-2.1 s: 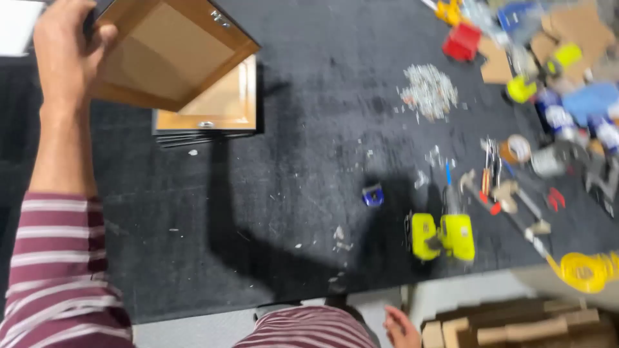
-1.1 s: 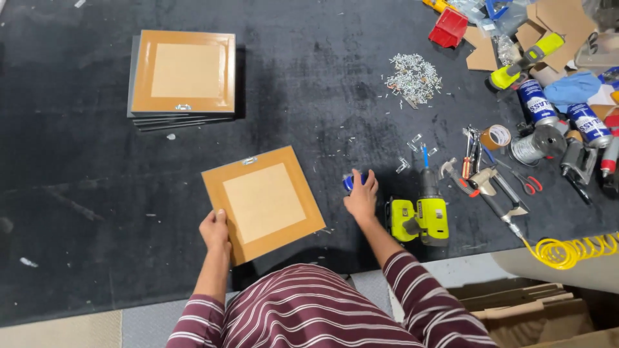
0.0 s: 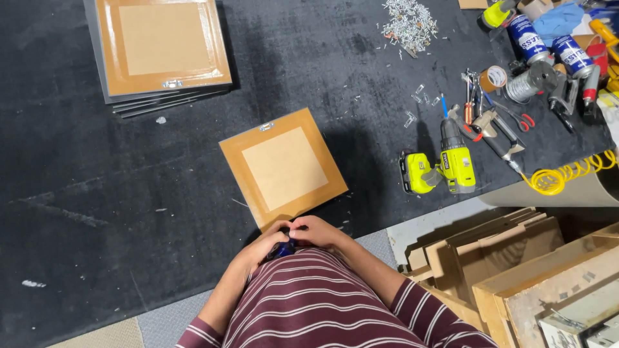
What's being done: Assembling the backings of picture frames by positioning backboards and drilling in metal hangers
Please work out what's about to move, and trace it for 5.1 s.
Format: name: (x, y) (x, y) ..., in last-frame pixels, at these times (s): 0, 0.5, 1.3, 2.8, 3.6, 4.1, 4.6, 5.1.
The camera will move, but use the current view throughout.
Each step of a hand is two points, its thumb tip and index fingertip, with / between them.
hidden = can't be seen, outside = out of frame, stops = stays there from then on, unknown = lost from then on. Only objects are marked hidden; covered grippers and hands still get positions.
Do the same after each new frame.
blue tape measure: (282, 248) (252, 252) (258, 256) hidden hidden hidden (371, 147) (371, 147)
left hand: (293, 236)/(297, 224) (268, 233)/(267, 239) (274, 235)/(276, 242) (304, 244)/(305, 250) (393, 168)/(384, 174) (395, 148)/(394, 132) (361, 185)/(364, 172) (340, 197)/(345, 196)
right hand: (288, 233)/(288, 229) (322, 200)/(321, 199) (311, 205)/(313, 203) (344, 213)/(342, 217) (464, 144)/(461, 141) (408, 120)/(412, 116) (432, 116)/(434, 116) (550, 119)/(559, 121)

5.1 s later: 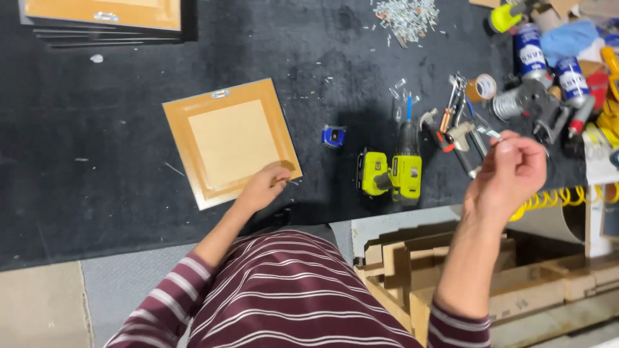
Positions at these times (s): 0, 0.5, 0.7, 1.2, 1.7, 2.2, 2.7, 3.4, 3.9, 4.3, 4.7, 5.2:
lime green cordless drill with blue bit: (404, 173) (404, 173) (404, 173) (404, 173) (404, 173) (404, 173) (404, 173) (404, 173) (405, 175) (412, 169) (394, 203) (376, 228)
small metal hanger: (489, 133) (241, 194) (233, 193) (232, 185) (239, 189) (244, 190) (245, 191) hidden hidden hidden hidden hidden
left hand: (282, 183)/(287, 182) (239, 193)/(245, 185) (239, 200)/(243, 193) (245, 196)/(244, 191) (189, 197)/(192, 194) (193, 201)/(195, 201) (194, 202)/(196, 201) (292, 121)/(291, 121) (315, 93)/(322, 86) (320, 104)/(320, 92) (322, 102)/(325, 101) (317, 140)/(321, 137)
right hand: (503, 143)/(511, 148) (260, 192)/(264, 177) (251, 186)/(255, 172) (243, 186)/(244, 181) (252, 187)/(247, 184) (252, 192)/(251, 185) (252, 194)/(249, 183) (375, 210)/(399, 205) (376, 180)/(379, 174) (380, 175)/(382, 172) (373, 209)/(378, 201) (370, 234)/(365, 222)

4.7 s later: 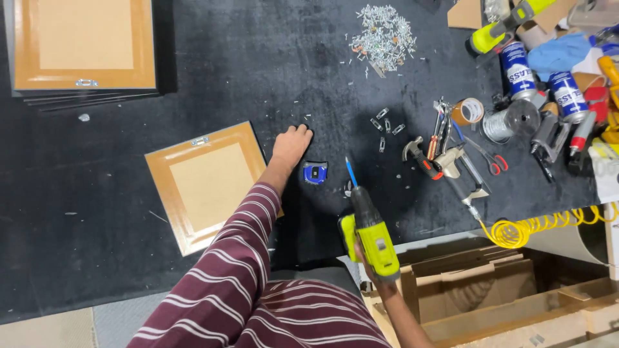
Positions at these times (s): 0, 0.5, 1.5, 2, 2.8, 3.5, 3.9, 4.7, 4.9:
lime green cordless drill with blue bit: (374, 242) (353, 272) (286, 269) (258, 266) (211, 255) (208, 254) (206, 254) (202, 254) (200, 253)
small metal hanger: hidden hidden (214, 242) (214, 242) (235, 229) stops
left hand: (301, 138)/(303, 137) (288, 184)/(292, 180) (188, 230)/(192, 222) (196, 225)/(197, 214) (221, 232)/(242, 223) (223, 235)/(244, 227) (222, 236)/(243, 228) (226, 229)/(232, 208) (225, 229)/(232, 209)
right hand: (357, 245)/(361, 238) (352, 274)/(345, 262) (286, 280)/(286, 261) (264, 282)/(265, 268) (227, 268)/(254, 244) (225, 268)/(253, 246) (222, 267)/(252, 248) stops

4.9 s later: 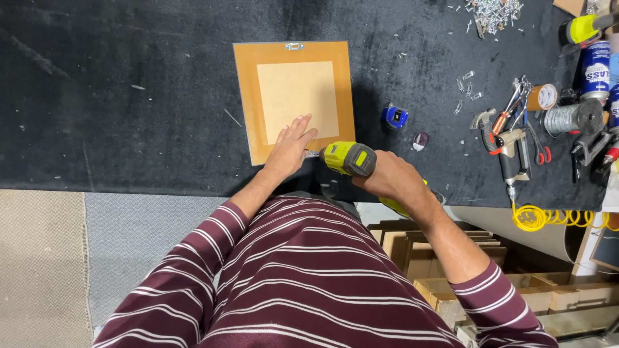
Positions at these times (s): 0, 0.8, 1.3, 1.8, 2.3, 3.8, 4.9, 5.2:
lime green cordless drill with blue bit: (349, 159) (345, 162) (346, 162) (346, 164) (347, 167) (431, 185) (411, 191) (411, 193)
left hand: (306, 151)/(318, 131) (305, 151)/(317, 131) (306, 151)/(317, 131) (308, 158)/(310, 144) (308, 160)/(304, 152) (311, 158)/(306, 153) (391, 57)/(403, 54) (398, 50)/(404, 53)
right hand: (347, 176)/(363, 168) (344, 182)/(359, 171) (344, 180)/(359, 170) (346, 182)/(362, 175) (351, 185)/(363, 180) (413, 181)/(419, 171) (405, 179)/(408, 169) (427, 178)/(431, 169)

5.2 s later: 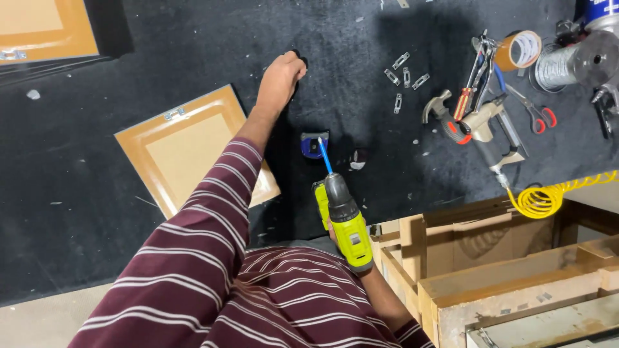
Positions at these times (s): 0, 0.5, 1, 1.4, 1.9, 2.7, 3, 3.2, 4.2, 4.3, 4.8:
lime green cordless drill with blue bit: (349, 232) (361, 219) (333, 233) (278, 273) (258, 281) (259, 285) (261, 287) (262, 286) (263, 290) (277, 284) (369, 227)
left hand: (294, 75)/(298, 79) (275, 118)/(275, 111) (196, 198)/(197, 188) (156, 221)/(152, 214) (146, 221)/(147, 213) (146, 229)/(150, 221) (149, 231)/(152, 222) (150, 231)/(153, 222) (182, 225)/(183, 216) (195, 220)/(197, 212) (284, 129)/(292, 134)
right hand: (368, 208)/(369, 198) (369, 208)/(371, 201) (331, 228)/(333, 222) (262, 267)/(266, 263) (246, 282)/(253, 280) (251, 284)/(255, 278) (253, 288)/(256, 284) (255, 288)/(260, 285) (255, 296)/(264, 288) (271, 290)/(278, 284) (358, 230)/(359, 216)

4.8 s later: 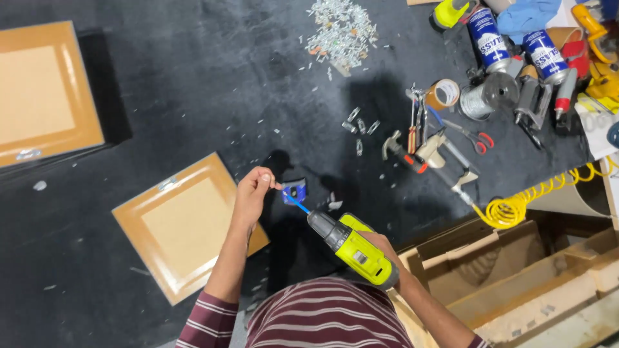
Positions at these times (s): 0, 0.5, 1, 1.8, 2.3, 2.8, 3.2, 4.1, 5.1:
lime green cordless drill with blue bit: (358, 253) (395, 206) (394, 183) (391, 187) (390, 187) (390, 186) (391, 182) (393, 177) (364, 223)
left hand: (268, 175)/(276, 178) (320, 73)/(322, 74) (332, 46)/(341, 38) (329, 45)/(337, 39) (337, 46)/(340, 34) (333, 44)/(338, 45) (345, 40)/(346, 36) (341, 43)/(346, 37) (262, 219)/(263, 212)
right hand: (349, 258)/(348, 245) (381, 199)/(378, 195) (385, 177)/(385, 184) (382, 181)/(381, 185) (381, 179)/(381, 184) (381, 179)/(380, 183) (384, 174)/(381, 179) (385, 168)/(383, 175) (328, 227)/(321, 238)

